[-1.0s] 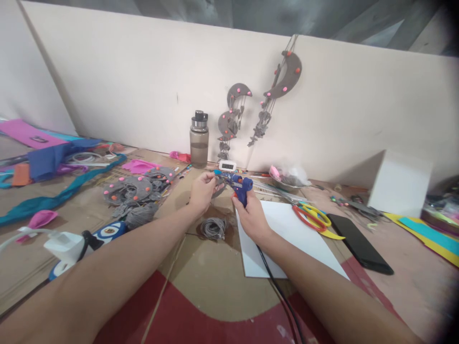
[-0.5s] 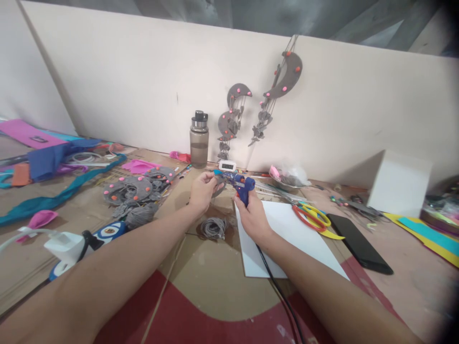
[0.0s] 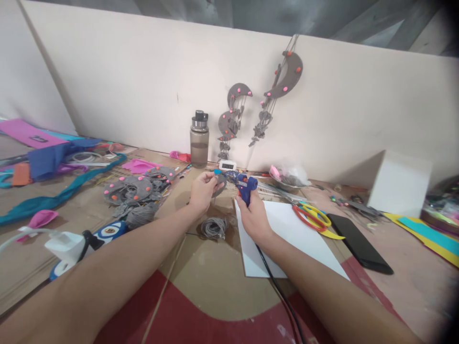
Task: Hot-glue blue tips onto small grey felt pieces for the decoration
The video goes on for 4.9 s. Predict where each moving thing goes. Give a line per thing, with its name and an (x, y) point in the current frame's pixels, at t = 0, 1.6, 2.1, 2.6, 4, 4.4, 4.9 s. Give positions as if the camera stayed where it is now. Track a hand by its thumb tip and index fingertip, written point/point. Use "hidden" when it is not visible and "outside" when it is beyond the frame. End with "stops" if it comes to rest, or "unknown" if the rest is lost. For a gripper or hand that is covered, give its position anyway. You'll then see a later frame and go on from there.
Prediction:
blue hot glue gun: (246, 186) hidden (268, 199) (272, 206) stops
grey felt crescent with blue tip: (219, 184) (219, 184) (220, 180) (222, 184) (229, 188) stops
left hand: (221, 176)/(217, 177) (218, 174)/(215, 176) (221, 175)/(217, 176) (223, 179)/(224, 176) (230, 182)/(227, 182) stops

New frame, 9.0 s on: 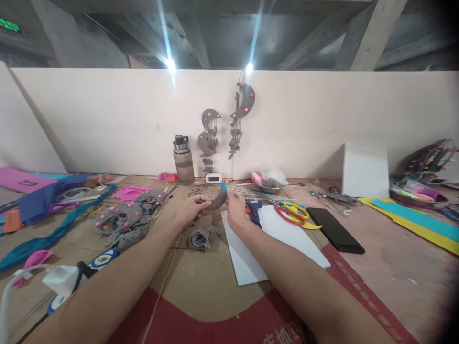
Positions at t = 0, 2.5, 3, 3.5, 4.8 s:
grey felt crescent with blue tip: (219, 200) (212, 199) (211, 199) (214, 197) (207, 198)

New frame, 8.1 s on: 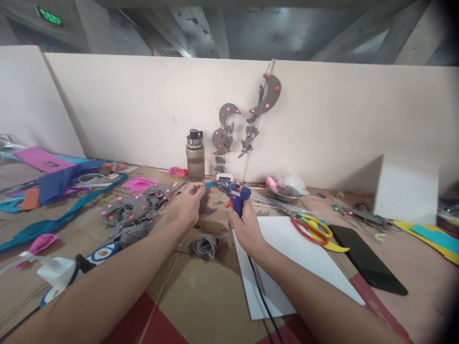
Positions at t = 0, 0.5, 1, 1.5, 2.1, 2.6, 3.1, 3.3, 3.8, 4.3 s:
blue hot glue gun: (237, 195) (234, 199) (235, 199) (234, 199) (234, 200) (236, 200) (244, 196) (255, 201) (276, 228) (276, 228)
grey felt crescent with blue tip: (204, 199) (204, 196) (203, 196) (205, 196) (205, 198) (205, 198) (204, 200) (203, 195) (205, 192) (215, 199)
left hand: (208, 188)/(204, 188) (211, 189)/(207, 189) (211, 189)/(207, 189) (212, 191)/(208, 190) (211, 191)/(207, 190) (209, 190)/(205, 188) (206, 189)/(203, 187) (209, 189)/(205, 187) (211, 191)/(211, 189) (219, 197)/(221, 194)
right hand: (232, 210)/(229, 201) (229, 212)/(228, 203) (230, 212)/(229, 201) (229, 213)/(228, 202) (229, 212)/(229, 197) (230, 212)/(231, 199) (235, 208)/(238, 203) (247, 214)/(252, 211) (255, 207)/(260, 211) (224, 197)/(225, 197)

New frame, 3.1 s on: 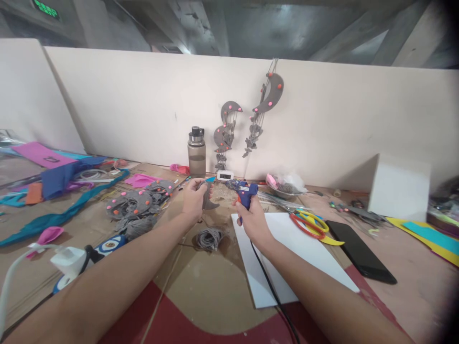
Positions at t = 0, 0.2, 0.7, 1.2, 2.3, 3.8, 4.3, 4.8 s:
blue hot glue gun: (246, 191) (257, 196) (276, 221) stops
grey felt crescent with blue tip: (207, 195) (205, 190) (208, 188) (218, 194) (217, 203) (217, 205) (216, 206) (226, 198)
left hand: (209, 184)/(205, 183) (211, 185)/(207, 183) (214, 186)/(213, 184) (221, 192)/(223, 190) (223, 188)/(218, 189) (223, 191)/(222, 192) (224, 189)/(222, 191) (231, 199)/(229, 193)
right hand: (237, 203)/(240, 198) (249, 208)/(253, 206) (257, 202)/(261, 206) (226, 192)/(227, 193) (231, 193)/(229, 194) (229, 194)/(230, 196) (229, 194)/(230, 196) (234, 192)/(233, 194)

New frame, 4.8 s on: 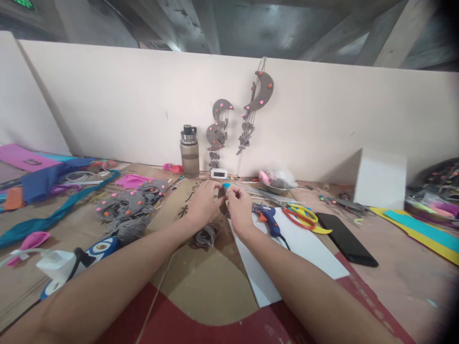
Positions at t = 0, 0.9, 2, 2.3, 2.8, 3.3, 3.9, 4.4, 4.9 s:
grey felt crescent with blue tip: (220, 195) (217, 195) (210, 169) (205, 162) (196, 165) (198, 171) (203, 187) (204, 189) (209, 191)
coil of grey cord: (204, 237) (204, 237) (201, 230) (201, 233) (202, 237) (188, 244) (202, 236) stops
left hand: (225, 196)/(223, 190) (225, 190)/(223, 189) (201, 163)/(196, 167) (196, 153)/(190, 159) (192, 157)/(189, 162) (195, 163)/(190, 169) (203, 182)/(199, 185) (204, 183)/(200, 185) (205, 185)/(198, 189)
right hand: (228, 188)/(227, 191) (224, 190)/(224, 191) (214, 190)/(210, 192) (217, 180)/(216, 181) (229, 163)/(224, 163) (285, 187)/(253, 197) (208, 209)/(204, 209) (211, 208)/(205, 208) (215, 204)/(211, 203)

